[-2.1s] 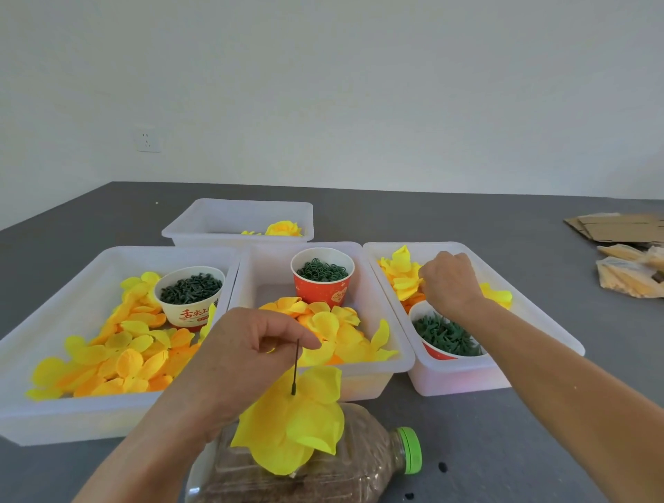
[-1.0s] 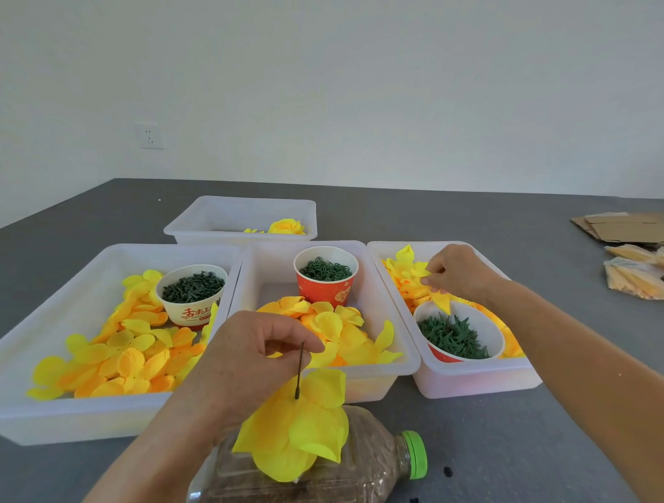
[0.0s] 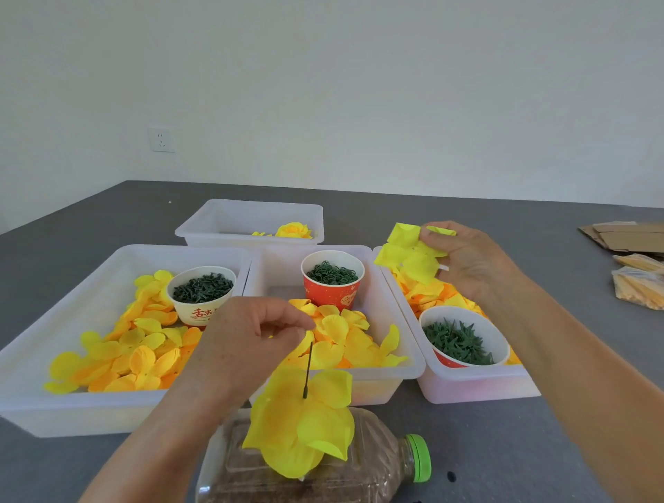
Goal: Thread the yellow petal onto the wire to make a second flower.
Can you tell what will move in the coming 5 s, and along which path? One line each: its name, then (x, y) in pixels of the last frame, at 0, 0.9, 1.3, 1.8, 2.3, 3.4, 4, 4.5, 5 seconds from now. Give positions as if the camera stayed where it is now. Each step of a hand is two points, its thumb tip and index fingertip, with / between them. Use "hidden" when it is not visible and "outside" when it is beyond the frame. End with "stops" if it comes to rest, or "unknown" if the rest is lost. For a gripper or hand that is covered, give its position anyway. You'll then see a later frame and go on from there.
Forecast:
yellow four-lobed fabric petal: (413, 252) (293, 286) (306, 288) (312, 283) (308, 322) (314, 341) stops
left hand: (304, 328)/(320, 329) (285, 276)/(298, 272) (280, 275)/(303, 277) (297, 276)/(313, 276) (303, 331)/(314, 317) (309, 353)/(317, 339) (310, 363)/(316, 343) (311, 359)/(321, 340) (301, 340)/(316, 331)
right hand: (415, 232)/(419, 229) (310, 292)/(297, 273) (321, 297)/(302, 276) (318, 291)/(298, 271) (316, 338)/(295, 315) (320, 351)/(296, 333) stops

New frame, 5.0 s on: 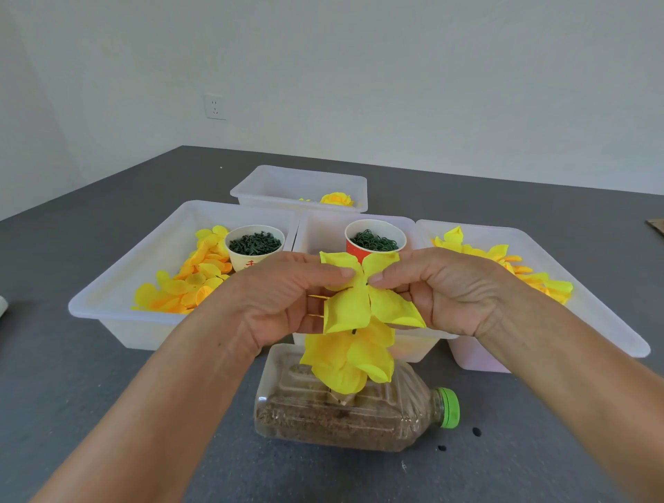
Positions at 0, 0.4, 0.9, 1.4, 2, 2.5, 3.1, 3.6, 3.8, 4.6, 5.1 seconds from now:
yellow four-lobed fabric petal: (365, 287) (365, 287) (365, 295) (358, 316) (356, 326) (355, 330) (353, 341) stops
left hand: (357, 281)/(367, 279) (357, 288)/(367, 284) (363, 292)/(354, 294) (350, 307)/(344, 302) (347, 318)/(340, 313) (355, 329)/(347, 318) (352, 338)/(356, 324) (355, 345)/(356, 332) (355, 342)/(357, 328) (358, 333)/(385, 300) (353, 275)/(379, 262)
right hand: (372, 293)/(350, 277) (374, 292)/(350, 277) (361, 301)/(349, 285) (359, 319)/(343, 305) (358, 332)/(351, 314) (357, 338)/(343, 318) (350, 336)/(353, 327) (347, 343)/(356, 336) (351, 338)/(358, 332) (495, 260)/(484, 268) (473, 253)/(491, 258)

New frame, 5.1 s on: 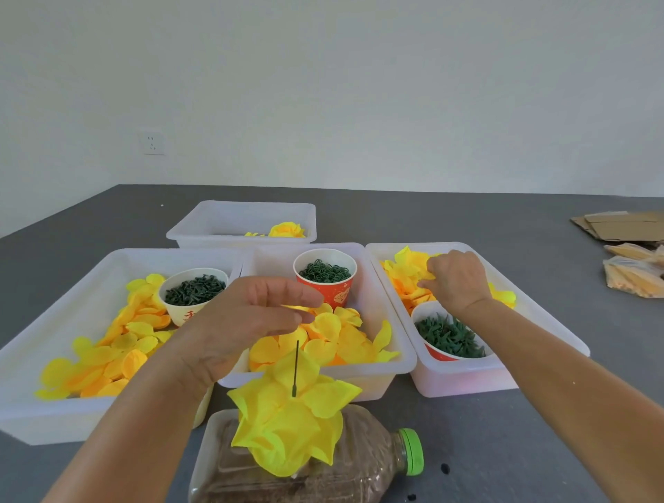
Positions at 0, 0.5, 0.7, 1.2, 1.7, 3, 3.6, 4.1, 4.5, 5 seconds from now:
yellow four-lobed fabric petal: hidden (424, 259) (422, 259) (431, 255) (417, 254) (382, 250) (342, 249) (322, 247) (310, 268) (296, 318)
left hand: (294, 322)/(320, 304) (325, 296)/(341, 288) (335, 291)/(349, 285) (343, 287)/(355, 282) (361, 267)/(357, 264) (358, 243)/(371, 240) (326, 245)/(333, 240) (303, 243)/(306, 246) (314, 250)/(320, 251) (287, 312)/(301, 304)
right hand: (420, 274)/(438, 277) (429, 270)/(433, 262) (424, 271)/(435, 269) (436, 252)/(440, 254) (420, 268)/(423, 266) (450, 269)/(430, 256) (338, 250)/(340, 232) (322, 255)/(323, 241) (319, 274)/(303, 258) (301, 322)/(293, 299)

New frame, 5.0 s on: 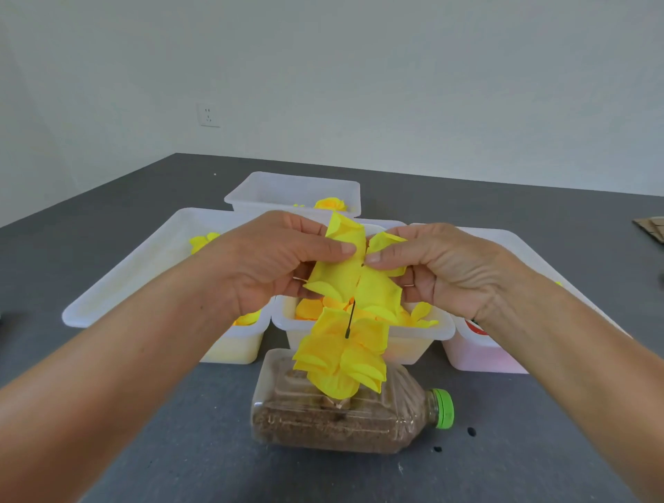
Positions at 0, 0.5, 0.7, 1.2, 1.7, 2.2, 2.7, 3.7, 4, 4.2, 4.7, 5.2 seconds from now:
yellow four-lobed fabric petal: (360, 267) (355, 275) (353, 278) (353, 281) (354, 282) (356, 285) (360, 290) (351, 296) stops
left hand: (355, 258)/(363, 257) (352, 263)/(354, 266) (352, 269)/(355, 276) (347, 279)/(355, 280) (351, 278)/(356, 278) (350, 274)/(350, 274) (354, 295)/(355, 282) (307, 372)/(305, 345) (304, 367)/(310, 367) (317, 368)/(321, 373) (325, 395)/(319, 381) (329, 383)/(331, 397)
right hand: (364, 270)/(357, 252) (352, 278)/(341, 255) (353, 285)/(337, 260) (354, 279)/(334, 265) (359, 288)/(335, 271) (359, 292)/(341, 280) (361, 294)/(341, 280) (361, 296)/(333, 279) (357, 298)/(330, 277) (357, 297)/(332, 282) stops

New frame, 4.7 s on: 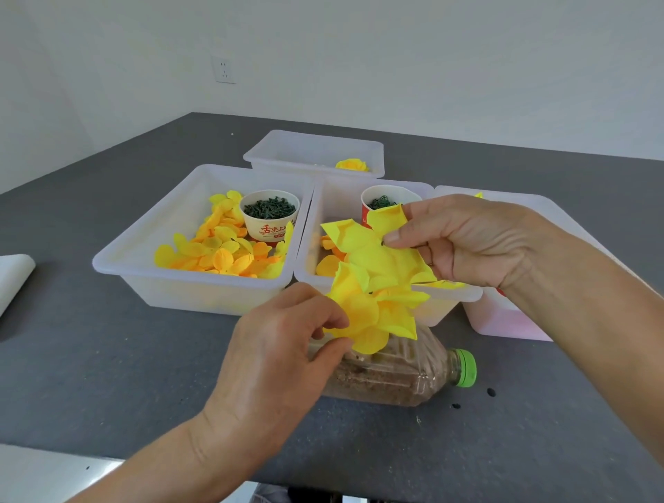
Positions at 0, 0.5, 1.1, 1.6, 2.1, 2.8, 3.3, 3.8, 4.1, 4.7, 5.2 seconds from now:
yellow four-lobed fabric petal: (378, 248) (379, 248) (377, 250) (377, 249) (380, 259) (377, 267) (378, 264) (384, 262) (382, 262) (376, 277) (376, 277)
left hand: (350, 346)/(346, 331) (355, 334)/(357, 347) (313, 316)/(316, 320) (337, 332)/(328, 325) (332, 328)/(322, 317) (354, 346)/(345, 325) (355, 293)/(334, 245) (370, 257)/(371, 261) (365, 263)/(373, 257) (347, 328)/(344, 344) (348, 327)/(342, 350)
right hand: (388, 249)/(364, 235) (386, 251)/(362, 233) (378, 247)/(357, 227) (378, 247)/(358, 229) (384, 248)/(370, 227) (394, 273)/(373, 250) (390, 267)/(380, 247) (436, 265)/(435, 273) (413, 336)/(402, 314) (413, 319)/(400, 316) (414, 317)/(402, 315)

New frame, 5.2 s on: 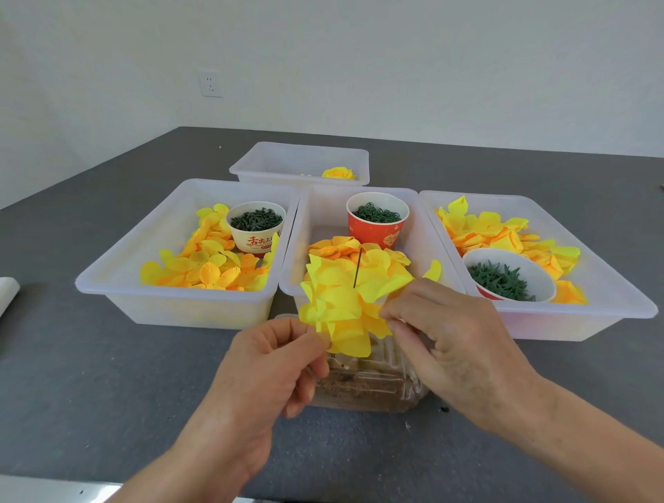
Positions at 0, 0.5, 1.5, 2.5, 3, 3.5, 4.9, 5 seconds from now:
yellow four-lobed fabric petal: (354, 317) (356, 320) (351, 323) (344, 328) stops
left hand: (329, 337)/(322, 360) (320, 334)/(314, 354) (320, 316)/(319, 340) (317, 327)/(316, 343) (317, 322)/(316, 339) (323, 324)/(316, 318) (326, 323)/(323, 284) (322, 326)/(321, 283)
right hand: (394, 323)/(382, 322) (408, 308)/(392, 309) (380, 294)/(370, 298) (370, 310)/(358, 304) (373, 316)/(356, 312) (372, 329)/(354, 320) (372, 293)/(363, 307) (377, 286)/(362, 304)

